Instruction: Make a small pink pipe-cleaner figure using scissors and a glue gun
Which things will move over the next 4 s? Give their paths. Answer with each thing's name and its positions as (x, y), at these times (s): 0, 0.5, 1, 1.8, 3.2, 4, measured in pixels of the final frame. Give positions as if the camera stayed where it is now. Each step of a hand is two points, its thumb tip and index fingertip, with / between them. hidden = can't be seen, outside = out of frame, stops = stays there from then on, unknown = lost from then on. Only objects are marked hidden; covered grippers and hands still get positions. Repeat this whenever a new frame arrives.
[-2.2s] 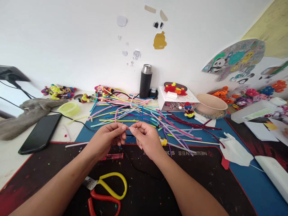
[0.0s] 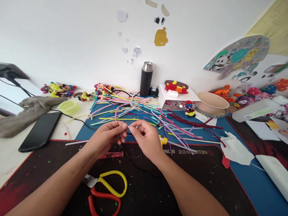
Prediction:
yellow glue gun: (163, 140) (163, 140) (163, 140) (163, 140) (163, 140) (157, 141)
right hand: (130, 127)/(130, 129) (130, 127)/(130, 129) (130, 127)/(130, 129) (131, 126)/(130, 127) (137, 122)/(138, 127) (154, 149)/(163, 153)

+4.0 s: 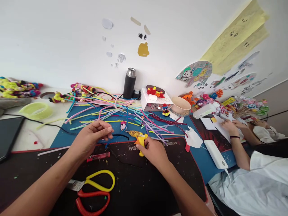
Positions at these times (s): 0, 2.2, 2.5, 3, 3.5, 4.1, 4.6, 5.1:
yellow glue gun: (140, 139) (149, 130) (143, 119) (140, 122) (139, 123) stops
tiny craft piece: (112, 128) (117, 118) (113, 118) (111, 120) (115, 121) stops
left hand: (116, 128)/(110, 129) (120, 118)/(114, 119) (117, 118)/(111, 119) (114, 119)/(109, 122) (118, 120)/(113, 123) stops
right hand: (137, 146)/(145, 148) (150, 131)/(143, 137) (143, 119)/(134, 126) (138, 123)/(132, 134) (135, 125)/(131, 138) (134, 125)/(131, 139) stops

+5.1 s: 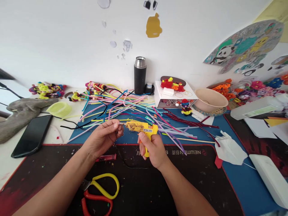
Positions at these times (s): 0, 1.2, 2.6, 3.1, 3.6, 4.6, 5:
yellow glue gun: (144, 130) (144, 130) (144, 129) (144, 130) (144, 130) (156, 149) (155, 157)
tiny craft piece: (118, 124) (118, 124) (118, 124) (118, 124) (118, 124) (117, 124) (122, 129)
right hand: (139, 131)/(138, 147) (139, 131)/(139, 148) (139, 131)/(139, 148) (139, 131)/(139, 148) (139, 131)/(139, 147) (148, 149)/(152, 158) (148, 160)/(152, 164)

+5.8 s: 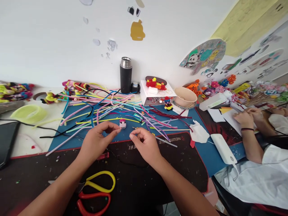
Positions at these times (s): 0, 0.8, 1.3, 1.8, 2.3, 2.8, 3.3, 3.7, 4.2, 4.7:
left hand: (122, 131)/(120, 130) (121, 123)/(117, 126) (120, 123)/(119, 127) (120, 123)/(119, 126) (120, 123)/(119, 127) (120, 124)/(119, 128) (120, 123)/(119, 127) (120, 123)/(120, 127) (119, 124)/(119, 129) (121, 124)/(122, 121)
right hand: (130, 135)/(130, 137) (123, 128)/(124, 120) (122, 127)/(124, 122) (122, 127)/(124, 123) (122, 127)/(124, 122) stops

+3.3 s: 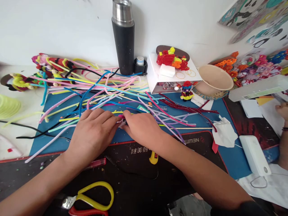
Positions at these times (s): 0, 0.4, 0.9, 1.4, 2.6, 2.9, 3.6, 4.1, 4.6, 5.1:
left hand: (119, 122)/(119, 125) (118, 122)/(119, 125) (118, 122)/(118, 127) (120, 123)/(122, 117) stops
right hand: (123, 123)/(124, 116) (124, 123)/(124, 117) (124, 123)/(124, 116) (122, 123)/(124, 115) (124, 133)/(123, 125) (124, 135)/(124, 123) (122, 136)/(122, 123) stops

